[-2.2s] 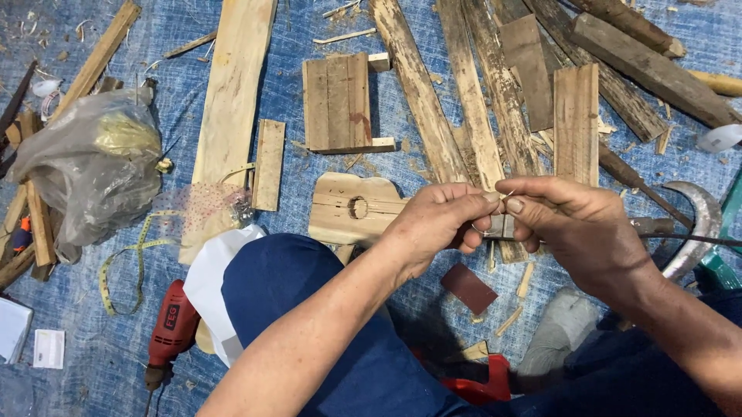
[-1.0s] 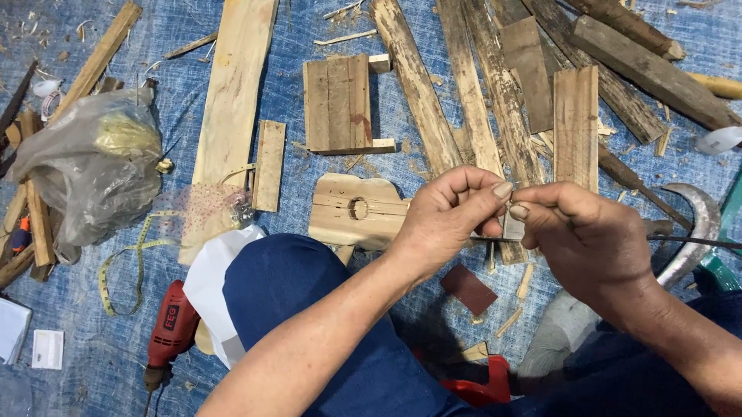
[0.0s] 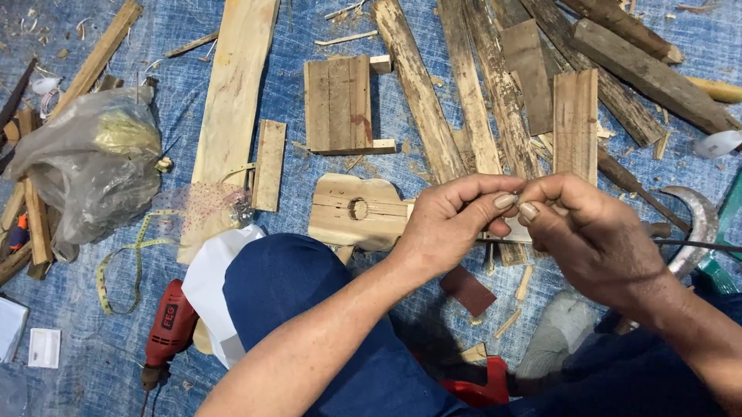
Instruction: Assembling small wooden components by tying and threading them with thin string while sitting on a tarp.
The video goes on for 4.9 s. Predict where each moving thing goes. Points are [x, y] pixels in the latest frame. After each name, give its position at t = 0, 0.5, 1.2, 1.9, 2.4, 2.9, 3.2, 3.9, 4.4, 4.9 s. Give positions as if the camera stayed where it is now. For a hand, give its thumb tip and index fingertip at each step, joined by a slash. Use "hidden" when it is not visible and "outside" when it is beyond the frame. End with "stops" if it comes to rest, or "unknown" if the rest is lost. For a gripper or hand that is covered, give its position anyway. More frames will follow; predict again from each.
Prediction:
left hand: [505, 204]/[519, 184] [508, 211]/[513, 200] [498, 209]/[502, 203] [492, 214]/[495, 206] [509, 214]/[505, 218] [509, 209]/[508, 212] [507, 213]/[505, 222] [498, 205]/[498, 211] [492, 197]/[497, 201] [492, 201]/[496, 203]
right hand: [529, 218]/[523, 214] [531, 221]/[531, 217] [532, 220]/[530, 226] [524, 224]/[525, 228] [530, 227]/[533, 229] [532, 239]/[533, 230] [530, 239]/[532, 231] [534, 199]/[525, 219] [538, 205]/[516, 201] [537, 199]/[519, 200]

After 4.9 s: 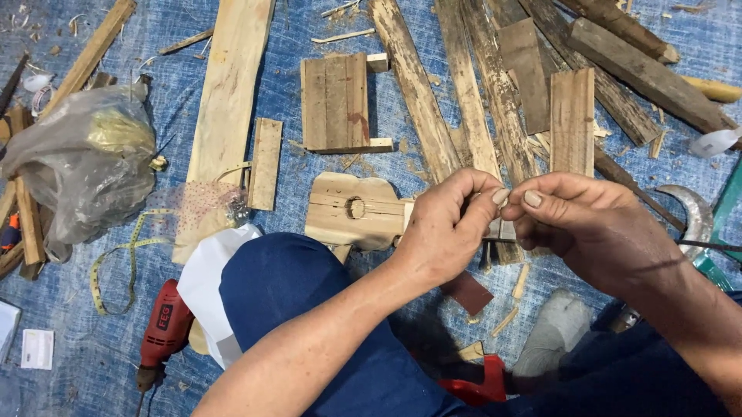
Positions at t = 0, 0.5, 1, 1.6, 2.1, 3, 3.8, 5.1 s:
left hand: [493, 201]/[496, 203] [495, 195]/[501, 197] [495, 197]/[497, 197] [500, 198]/[503, 200] [497, 199]/[509, 197] [509, 209]/[510, 206] [498, 195]/[503, 198] [500, 205]/[504, 195]
right hand: [536, 199]/[518, 200] [531, 205]/[517, 203] [531, 203]/[516, 201] [520, 211]/[518, 194] [524, 216]/[525, 200] [526, 219]/[526, 204] [534, 209]/[521, 206] [530, 206]/[529, 176]

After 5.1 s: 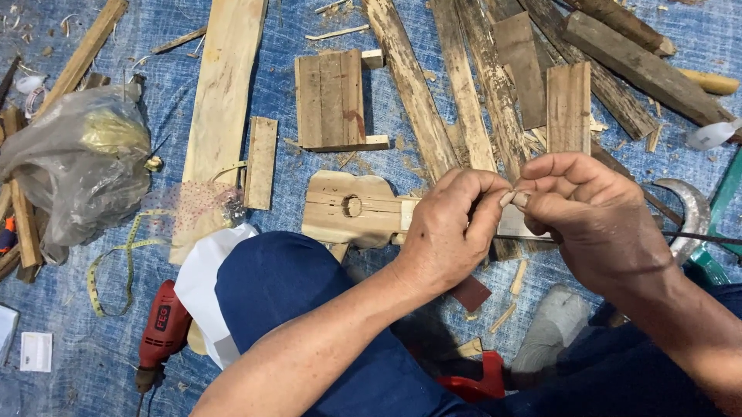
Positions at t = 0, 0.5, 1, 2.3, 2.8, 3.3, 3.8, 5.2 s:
thin pale string: [514, 193] [513, 194] [509, 192] [516, 195] [517, 195] [519, 195] [493, 183] [440, 180]
left hand: [498, 202]/[501, 192] [496, 198]/[501, 194] [494, 192]/[501, 189] [501, 198]/[514, 192] [501, 194]/[520, 190] [502, 196]/[515, 184] [460, 162]/[466, 168] [432, 169]/[458, 193]
right hand: [528, 202]/[527, 172] [529, 201]/[538, 177] [525, 195]/[526, 178] [533, 205]/[547, 183] [535, 205]/[549, 183] [536, 204]/[547, 183] [521, 199]/[514, 182] [457, 192]/[452, 174]

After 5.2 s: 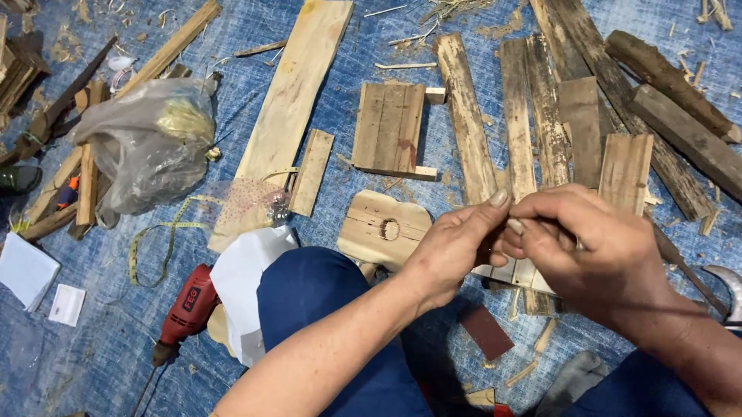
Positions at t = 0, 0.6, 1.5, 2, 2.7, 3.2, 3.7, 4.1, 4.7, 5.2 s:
thin pale string: [509, 213] [514, 220] [525, 207] [518, 207] [523, 217] [525, 220] [529, 228] [530, 233] [521, 240] [527, 230]
left hand: [501, 201]/[522, 228] [505, 213]/[507, 205] [503, 215]/[511, 200] [505, 214]/[509, 197] [509, 225]/[519, 215] [511, 224]/[522, 205] [516, 228]/[520, 222] [510, 226]/[514, 229] [512, 222]/[520, 218] [518, 230]/[521, 227]
right hand: [526, 227]/[523, 210] [522, 245]/[521, 230] [551, 212]/[532, 203] [538, 217]/[522, 209] [539, 213]/[521, 217] [537, 220]/[521, 223] [538, 222]/[527, 228] [549, 218]/[528, 203] [538, 289]/[523, 280] [539, 260]/[526, 223]

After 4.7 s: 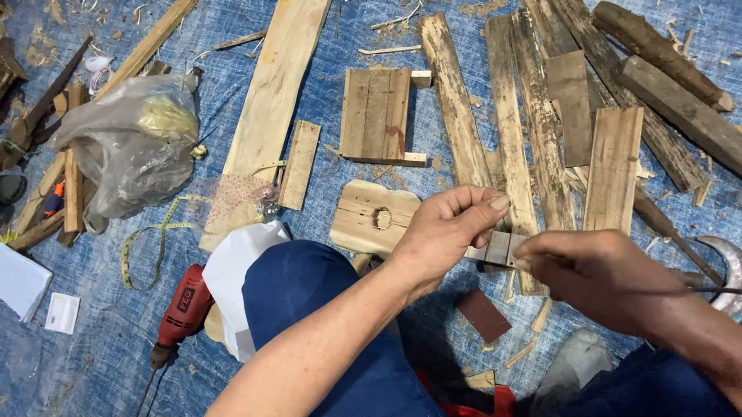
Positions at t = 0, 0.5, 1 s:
right hand: [531, 276]/[516, 267] [530, 246]/[516, 209] [531, 238]/[522, 225]

